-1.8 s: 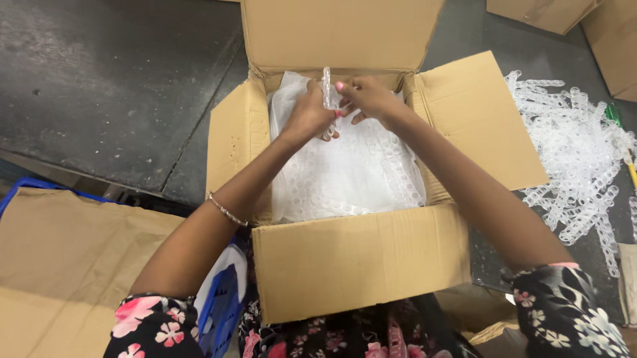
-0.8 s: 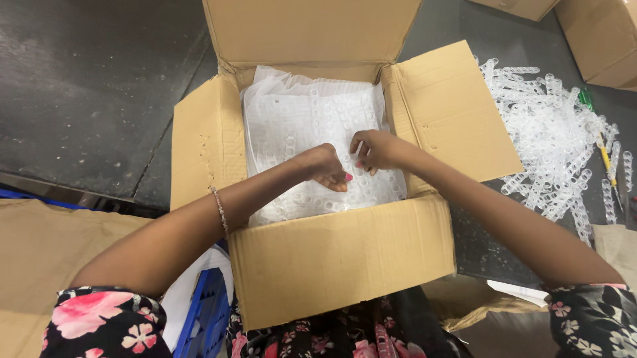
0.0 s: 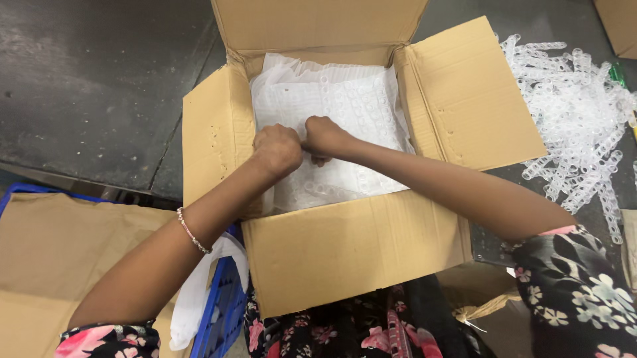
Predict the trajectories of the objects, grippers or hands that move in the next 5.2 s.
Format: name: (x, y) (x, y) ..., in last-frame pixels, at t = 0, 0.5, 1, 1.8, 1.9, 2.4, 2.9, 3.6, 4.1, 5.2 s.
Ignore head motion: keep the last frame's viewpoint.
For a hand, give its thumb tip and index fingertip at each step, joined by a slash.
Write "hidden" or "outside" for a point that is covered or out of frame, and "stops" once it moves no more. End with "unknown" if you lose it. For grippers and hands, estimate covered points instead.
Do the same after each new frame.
clear perforated plastic strip: hidden (333, 189) (333, 189) (333, 189) (333, 189) (333, 189) (333, 189) (333, 189) (319, 160) hidden
left hand: (290, 152)/(287, 150) (288, 151)/(288, 149) (259, 106)/(263, 104) (284, 80)/(279, 72) (283, 87)/(278, 77) (280, 76)/(282, 79) (279, 79)/(282, 81) (278, 91)/(283, 93) (263, 150)/(259, 150) (257, 146)/(259, 127)
right hand: (297, 141)/(314, 152) (304, 103)/(321, 109) (281, 150)/(307, 154) (299, 99)/(314, 108) (296, 100)/(313, 106) (299, 113)/(314, 112) (296, 117)/(313, 118) (309, 166)/(327, 158) (299, 141)/(316, 141) (323, 129)/(325, 105)

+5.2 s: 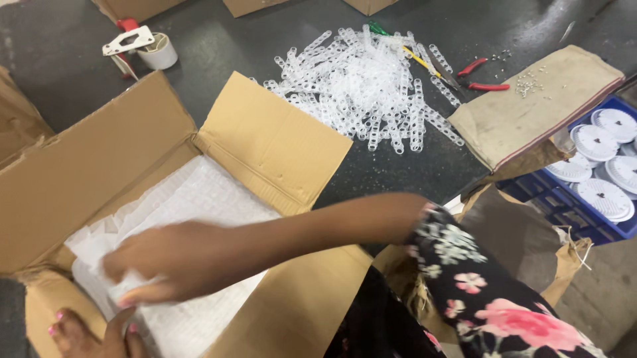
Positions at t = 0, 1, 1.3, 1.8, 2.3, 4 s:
bunch of clear plastic strips: hidden (363, 85) (359, 88) (341, 72) (337, 44) (322, 40)
left hand: (132, 323)/(117, 306) (153, 334)/(147, 324) (152, 338)/(147, 326) (144, 343)/(145, 324) (136, 354)/(138, 333) (215, 197)/(204, 167)
right hand: (130, 307)/(119, 281) (355, 104)/(335, 77) (351, 106)/(334, 76) (344, 79)/(336, 63) (337, 45)/(329, 29) (322, 31)/(312, 18)

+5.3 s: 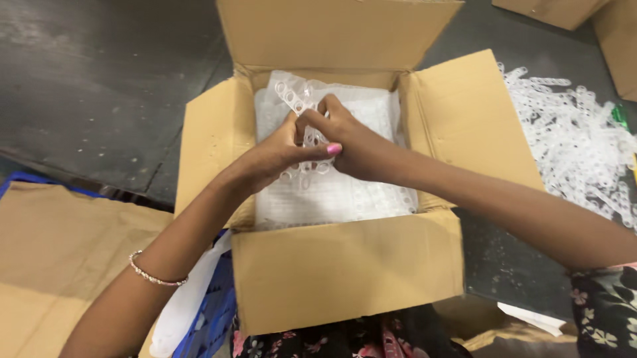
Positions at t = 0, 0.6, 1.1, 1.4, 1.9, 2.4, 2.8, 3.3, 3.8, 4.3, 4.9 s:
bunch of clear plastic strips: (307, 134) (309, 148) (297, 151) (287, 151) (286, 156) (261, 139) (189, 135) (218, 132) (276, 124) (245, 119) (246, 127)
clear perforated plastic strip: hidden hidden hidden (424, 135) (363, 175) (338, 147) (286, 209) hidden hidden hidden hidden
clear perforated plastic strip: hidden hidden hidden hidden hidden hidden (237, 177) (258, 175) (299, 176) (297, 188) (292, 207)
left hand: (332, 152)/(316, 116) (319, 160)/(316, 129) (308, 142)/(307, 139) (296, 143)/(296, 137) (296, 149)/(295, 141) (273, 131)/(276, 123) (199, 117)/(205, 104) (235, 125)/(239, 116) (287, 120)/(290, 115) (260, 122)/(267, 118) (262, 129)/(271, 124)
right hand: (321, 153)/(299, 130) (328, 168)/(302, 123) (347, 120)/(343, 110) (396, 105)/(393, 106) (345, 171)/(347, 171) (351, 158)/(348, 154) (282, 201)/(290, 211) (274, 176)/(287, 187) (297, 152)/(294, 158) (303, 187)/(303, 186) (290, 189)/(303, 198)

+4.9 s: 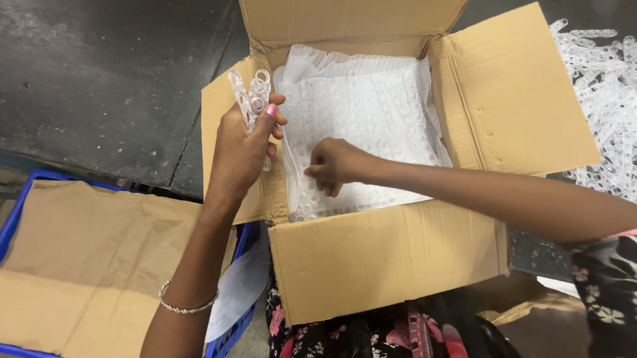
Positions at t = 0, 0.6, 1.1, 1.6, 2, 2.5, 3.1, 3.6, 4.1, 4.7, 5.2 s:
bunch of clear plastic strips: (255, 107) (256, 104) (250, 108) (263, 118) (300, 124) (297, 139) (316, 137) (309, 127) hidden hidden hidden
clear perforated plastic strip: hidden hidden hidden hidden hidden hidden hidden hidden (341, 144) (363, 178) hidden
left hand: (272, 108)/(282, 102) (275, 105)/(284, 101) (269, 107)/(278, 100) (283, 110)/(293, 104) (316, 117)/(328, 116) (307, 122)/(313, 111) (322, 117)/(317, 123) (320, 126)/(323, 122) (347, 120)/(352, 108) (367, 201)/(356, 177) (351, 204)/(371, 190)
right hand: (306, 170)/(321, 179) (294, 190)/(308, 182) (303, 180)/(318, 187) (303, 169)/(318, 167) (320, 130)/(308, 135) (337, 181)/(346, 176) (338, 143)/(338, 146) (346, 176)/(352, 179) (347, 141)/(341, 144) (358, 174)/(369, 166) (361, 177)/(367, 166)

